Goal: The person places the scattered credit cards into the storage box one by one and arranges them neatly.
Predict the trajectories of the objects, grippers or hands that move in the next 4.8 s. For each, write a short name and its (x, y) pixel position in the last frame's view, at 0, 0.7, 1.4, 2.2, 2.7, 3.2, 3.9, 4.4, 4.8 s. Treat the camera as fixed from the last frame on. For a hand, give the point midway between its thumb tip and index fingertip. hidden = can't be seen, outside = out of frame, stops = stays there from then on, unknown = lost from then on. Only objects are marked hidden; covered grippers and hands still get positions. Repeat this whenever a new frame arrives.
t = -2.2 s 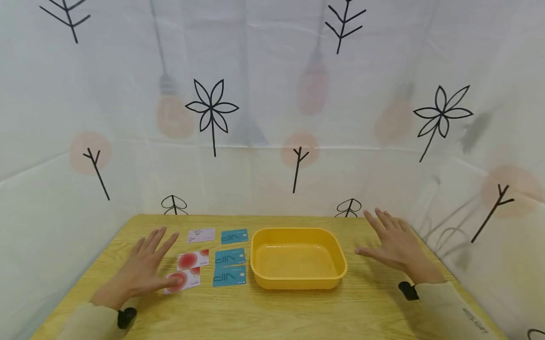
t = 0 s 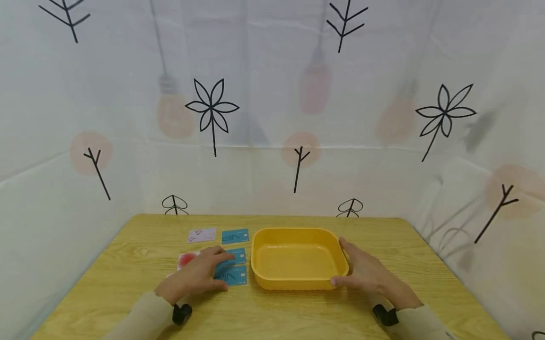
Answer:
teal VIP card: (231, 275) (231, 275) (230, 276) (232, 276) (232, 275) (232, 275) (228, 274) (222, 264) (229, 248)
left hand: (239, 274) (240, 275) (239, 279) (238, 279) (237, 278) (239, 278) (236, 278) (230, 267) (237, 251)

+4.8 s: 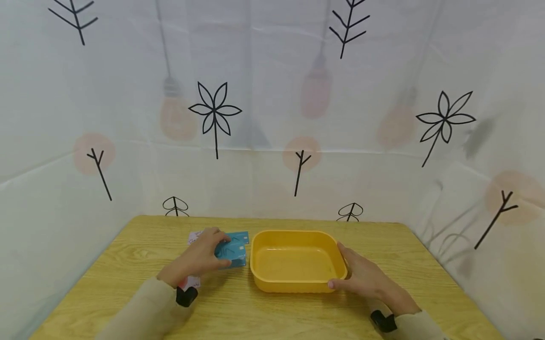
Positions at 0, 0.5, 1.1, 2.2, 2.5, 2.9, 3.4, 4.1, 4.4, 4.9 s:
teal VIP card: (230, 250) (244, 242) (268, 242) (303, 239) (312, 244) (315, 249) (314, 256) (312, 259) stops
left hand: (238, 254) (253, 245) (277, 246) (312, 243) (320, 247) (323, 253) (323, 260) stops

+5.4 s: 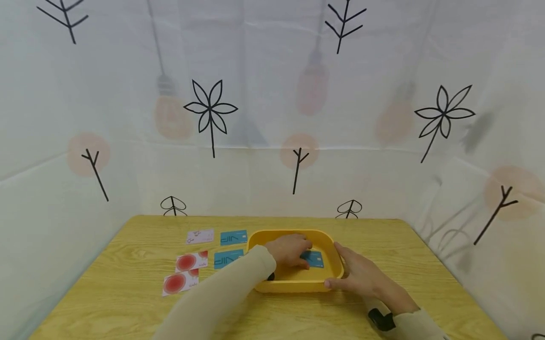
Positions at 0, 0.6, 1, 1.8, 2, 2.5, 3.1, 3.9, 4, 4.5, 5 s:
left hand: (318, 260) (310, 244) (294, 251) (253, 267) (239, 271) (212, 273) (194, 278) (190, 285) stops

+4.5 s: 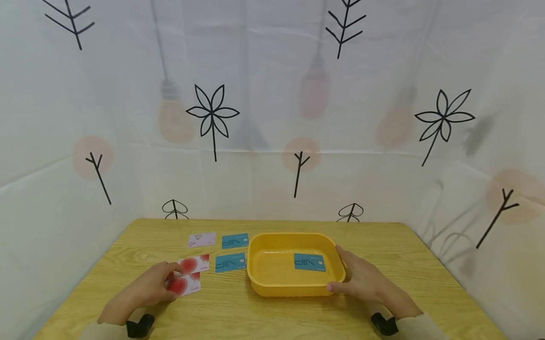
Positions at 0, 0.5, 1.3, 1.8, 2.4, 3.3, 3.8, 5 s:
red and white card: (183, 284) (185, 286) (187, 286) (189, 284) (189, 287) (195, 288) (200, 278) (237, 252)
left hand: (188, 288) (188, 289) (193, 290) (195, 290) (197, 293) (204, 291) (208, 280) (244, 253)

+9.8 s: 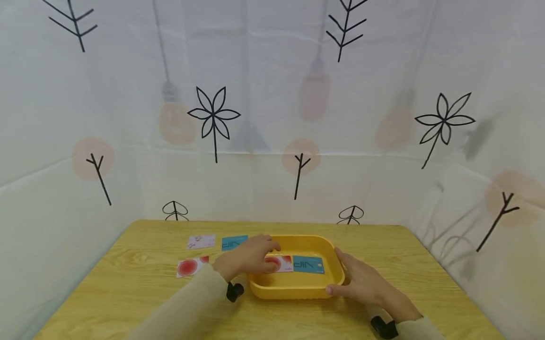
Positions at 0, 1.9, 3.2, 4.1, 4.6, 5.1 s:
left hand: (287, 260) (238, 265) (233, 265) stops

